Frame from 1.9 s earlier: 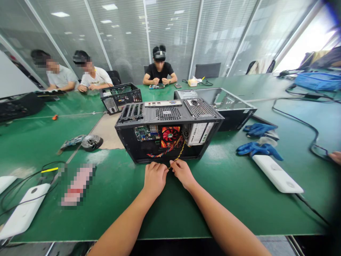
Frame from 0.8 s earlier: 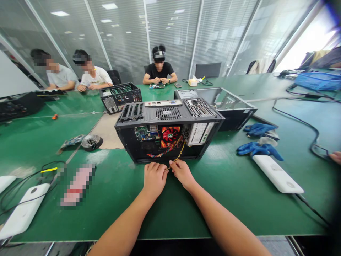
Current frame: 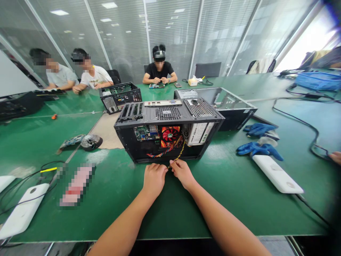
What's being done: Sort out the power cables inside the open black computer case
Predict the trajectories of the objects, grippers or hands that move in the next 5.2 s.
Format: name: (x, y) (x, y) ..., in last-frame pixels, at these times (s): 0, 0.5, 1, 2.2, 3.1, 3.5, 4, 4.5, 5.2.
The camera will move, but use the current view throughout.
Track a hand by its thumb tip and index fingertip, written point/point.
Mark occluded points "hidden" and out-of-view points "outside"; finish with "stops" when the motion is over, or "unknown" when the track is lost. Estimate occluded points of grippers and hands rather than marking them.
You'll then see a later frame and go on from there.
left hand: (166, 169)/(166, 172) (166, 169)/(166, 170) (165, 169)/(166, 171) (168, 167)/(167, 169) (166, 164)/(167, 166) (165, 164)/(169, 166) (167, 164)/(168, 162) (168, 165)/(168, 167) (169, 166)/(171, 165)

